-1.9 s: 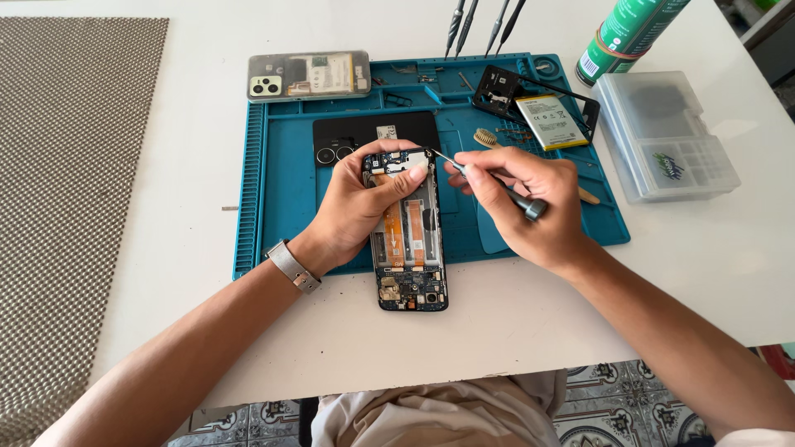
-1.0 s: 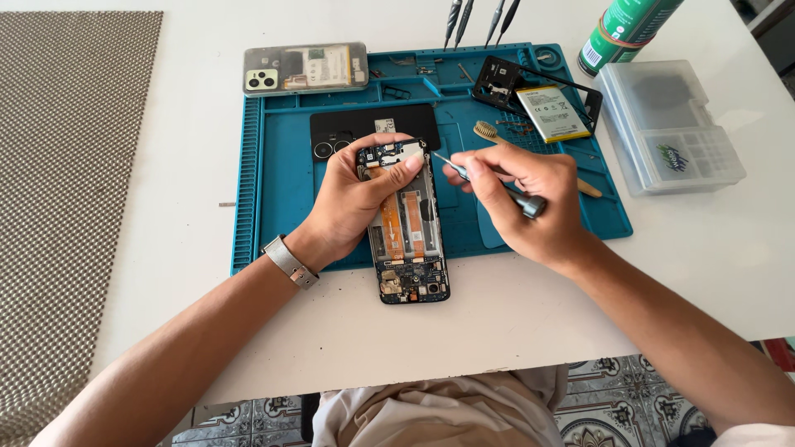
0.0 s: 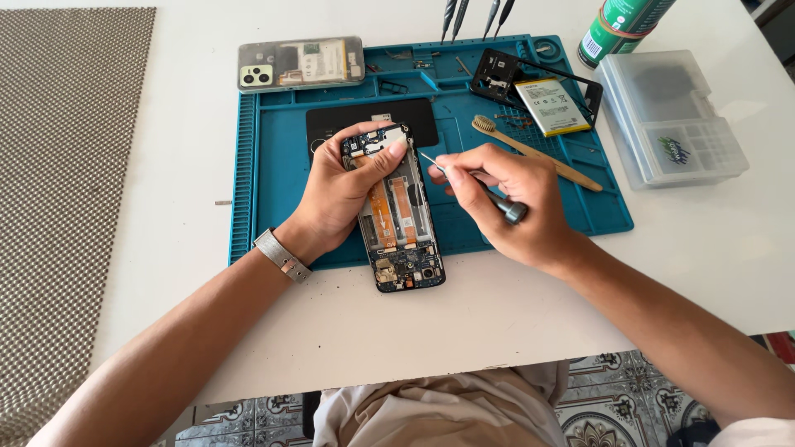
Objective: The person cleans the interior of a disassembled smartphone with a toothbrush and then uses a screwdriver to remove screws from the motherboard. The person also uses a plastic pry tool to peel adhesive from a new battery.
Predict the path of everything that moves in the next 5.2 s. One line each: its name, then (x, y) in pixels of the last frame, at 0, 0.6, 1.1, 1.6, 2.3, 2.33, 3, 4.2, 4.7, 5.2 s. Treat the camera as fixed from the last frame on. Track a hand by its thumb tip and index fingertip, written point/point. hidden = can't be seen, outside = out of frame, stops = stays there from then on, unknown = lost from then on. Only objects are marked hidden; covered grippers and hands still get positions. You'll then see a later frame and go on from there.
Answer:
disassembled smartphone with exposed circuit board: (394, 209) (393, 208) (393, 207) (382, 191) (382, 188) (383, 188) (373, 181) (374, 181) (372, 174) (366, 146)
gray metal precision screwdriver: (476, 186) (484, 190) (478, 189) (475, 202) (477, 200) (479, 202) (479, 204) (488, 207) (486, 192) (472, 174)
left hand: (396, 147)/(401, 133) (396, 149)/(399, 135) (396, 147)/(399, 136) (376, 132)/(376, 120) (376, 128)/(373, 116) (376, 128)/(374, 116) (362, 119)/(358, 107) (363, 121)/(359, 108) (354, 117)/(353, 108) (344, 110)/(334, 107)
right hand: (454, 176)/(445, 170) (464, 170)/(447, 174) (464, 175)/(448, 179) (451, 182)/(443, 192) (455, 183)/(450, 199) (456, 183)/(451, 200) (460, 178)/(450, 206) (457, 182)/(457, 222) (467, 167)/(448, 185) (446, 170)/(433, 152)

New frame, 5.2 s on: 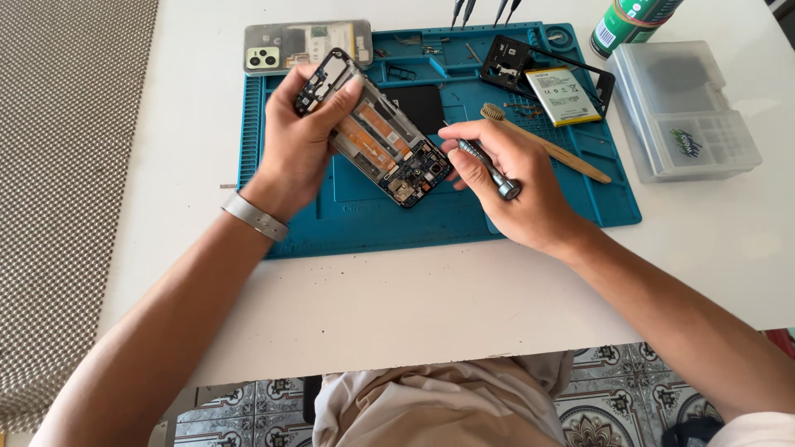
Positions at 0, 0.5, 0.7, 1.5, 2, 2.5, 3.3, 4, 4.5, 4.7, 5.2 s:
disassembled smartphone with exposed circuit board: (373, 129) (356, 162) (357, 171) (369, 173) (368, 174) (381, 179) stops
gray metal precision screwdriver: (481, 160) (477, 167) (481, 173) (490, 185) (486, 185) (493, 178) (465, 191) (497, 187) (503, 185) (505, 184) (508, 172)
left hand: (351, 91)/(342, 88) (335, 154)/(343, 123) (336, 170)/(338, 138) (378, 187)/(358, 162) (379, 186)/(361, 159) (391, 191)/(374, 162) (391, 192)/(374, 163) (392, 190)/(378, 162) (391, 191)/(376, 164) (389, 190)/(376, 164) (390, 170)/(375, 154)
right hand: (454, 156)/(442, 137) (450, 166)/(451, 137) (454, 171)/(446, 147) (463, 166)/(450, 168) (454, 170)/(445, 167) (470, 159)/(457, 161) (434, 191)/(429, 179) (467, 155)/(456, 172) (475, 153)/(462, 172) (482, 146)/(466, 170) (493, 133)/(471, 162)

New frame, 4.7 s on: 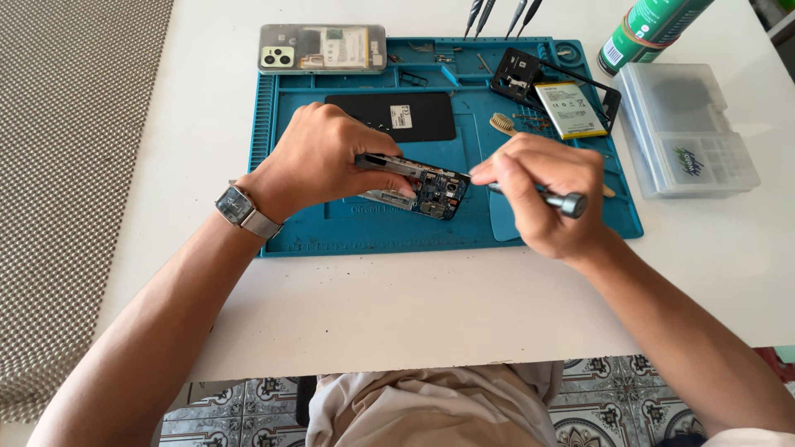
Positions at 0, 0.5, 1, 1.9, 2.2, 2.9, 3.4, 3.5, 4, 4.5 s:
disassembled smartphone with exposed circuit board: (396, 181) (396, 176) (394, 172) (384, 169) (383, 161) (382, 156) (383, 158) (384, 153) (383, 140) (380, 144)
gray metal precision screwdriver: (524, 192) (526, 180) (530, 168) (531, 177) (517, 183) stops
left hand: (404, 193)/(392, 166) (406, 173)/(391, 156) (407, 167)/(390, 150) (395, 153)/(380, 142) (393, 145)/(379, 135) (389, 141)/(378, 128) (392, 143)/(379, 130) (389, 136)/(379, 127) (386, 121)/(377, 118) (387, 129)/(376, 124)
right hand: (503, 154)/(485, 177) (515, 141)/(490, 169) (527, 129)/(492, 161) (533, 140)/(491, 166) (496, 161)/(482, 163) (489, 165)/(478, 164) (493, 159)/(480, 154) (492, 158)/(478, 159) (490, 156)/(477, 168) (491, 153)/(477, 165)

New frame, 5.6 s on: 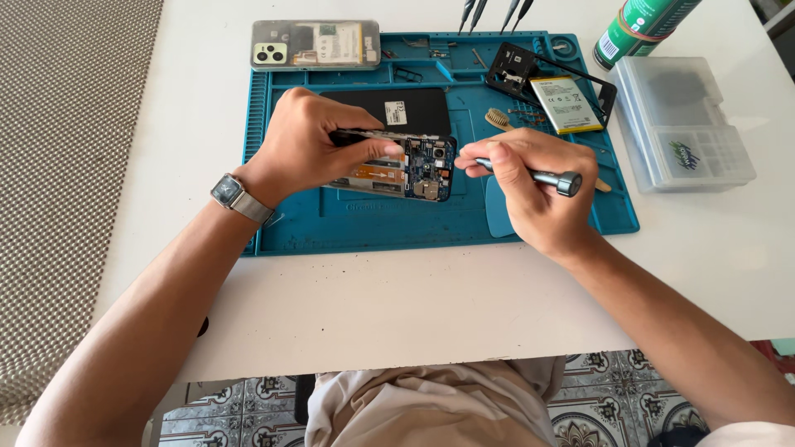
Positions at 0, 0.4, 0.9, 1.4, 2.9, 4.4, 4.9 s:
disassembled smartphone with exposed circuit board: (381, 165) (386, 172) (391, 177) (400, 186) (411, 120) (409, 130) (414, 150)
gray metal precision screwdriver: (518, 171) (526, 168) (527, 166) (513, 178) (538, 150) (508, 158) (502, 168)
left hand: (393, 152)/(378, 136) (396, 161)/(379, 145) (398, 173)/(385, 155) (408, 189)/(384, 160) (379, 118)/(382, 120) (388, 136)/(388, 132) (401, 167)/(417, 130)
right hand: (495, 145)/(471, 155) (507, 135)/(480, 159) (511, 134)/(481, 164) (498, 151)/(468, 164) (537, 125)/(499, 126) (489, 142)/(476, 131) (486, 148)/(467, 142)

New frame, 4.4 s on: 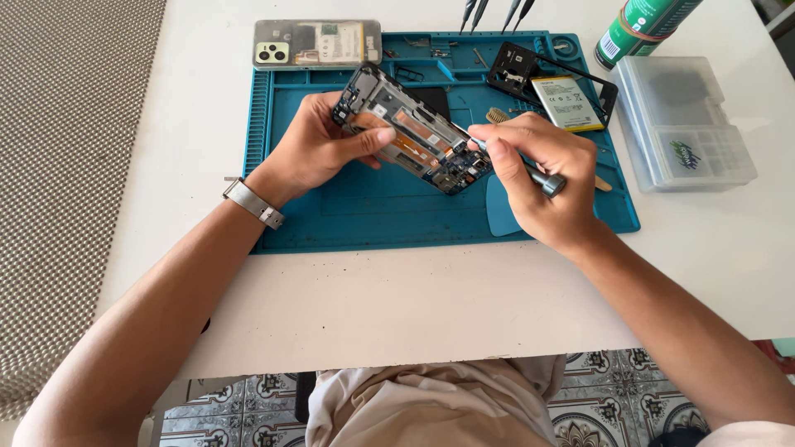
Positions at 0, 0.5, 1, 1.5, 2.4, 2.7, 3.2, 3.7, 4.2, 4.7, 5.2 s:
disassembled smartphone with exposed circuit board: (411, 129) (415, 150) (419, 164) (423, 170) (425, 175) (426, 173) (429, 174) stops
gray metal precision screwdriver: (509, 158) (504, 168) (495, 182) (505, 186) (501, 192) (488, 198) (496, 200) (512, 192) (542, 175) (549, 170) (559, 163)
left hand: (390, 135)/(390, 131) (403, 166)/(419, 129) (415, 162)/(422, 169) (421, 171)/(439, 154) (431, 177)/(449, 158) (435, 177)/(453, 158) (435, 178)/(453, 158) (418, 175)/(438, 154) (419, 173)/(430, 151) stops
right hand: (491, 141)/(478, 131) (488, 148)/(469, 142) (482, 164)/(462, 156) (490, 165)/(468, 166) (480, 170)/(460, 166) (467, 183)/(455, 174) (471, 177)/(455, 171) (494, 162)/(471, 169) (522, 136)/(495, 164) (532, 127)/(502, 160) (540, 121)/(509, 156)

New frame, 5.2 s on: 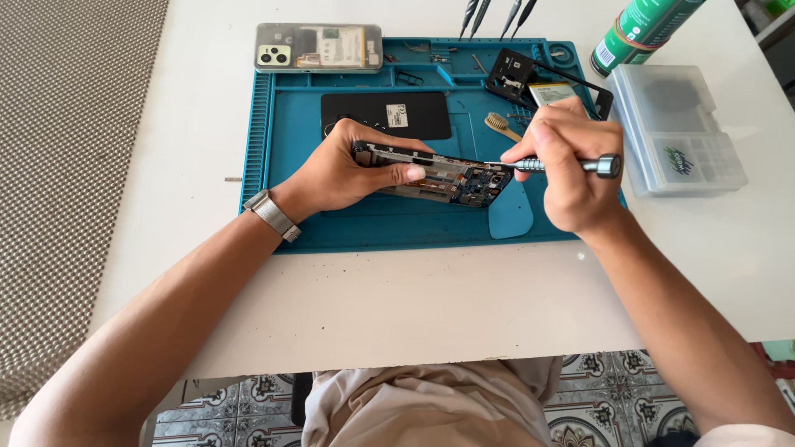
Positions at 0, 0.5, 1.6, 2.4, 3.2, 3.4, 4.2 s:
disassembled smartphone with exposed circuit board: (432, 174) (432, 174) (430, 168) (404, 95) (394, 140) (393, 140) (398, 148)
gray metal precision screwdriver: (558, 165) (557, 160) (566, 142) (525, 128) (492, 164) (496, 177) (487, 191)
left hand: (419, 175)/(427, 154) (420, 176)/(428, 153) (421, 167)/(421, 145) (378, 108)/(386, 88) (414, 135)/(414, 122) (417, 138)/(413, 121) (418, 139)/(415, 131)
right hand: (539, 123)/(508, 158) (545, 121)/(514, 161) (554, 103)/(526, 143) (501, 123)/(491, 98) (473, 157)/(461, 135) (480, 160)/(459, 155) (471, 178)/(451, 171)

